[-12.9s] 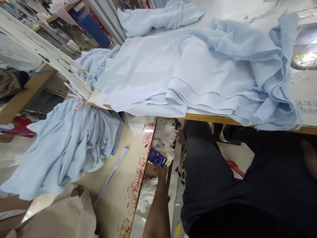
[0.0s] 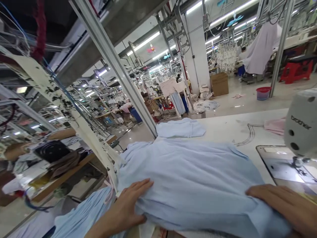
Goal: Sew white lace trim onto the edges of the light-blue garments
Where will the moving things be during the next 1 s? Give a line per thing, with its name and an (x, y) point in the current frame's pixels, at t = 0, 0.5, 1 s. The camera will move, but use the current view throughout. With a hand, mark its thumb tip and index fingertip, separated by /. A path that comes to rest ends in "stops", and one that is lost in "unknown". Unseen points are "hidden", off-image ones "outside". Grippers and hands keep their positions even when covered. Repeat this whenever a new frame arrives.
stack of light-blue garments: (191, 182) (204, 197) (170, 195)
left hand: (139, 216)/(153, 182) (110, 227)/(121, 202) (129, 146)/(124, 139)

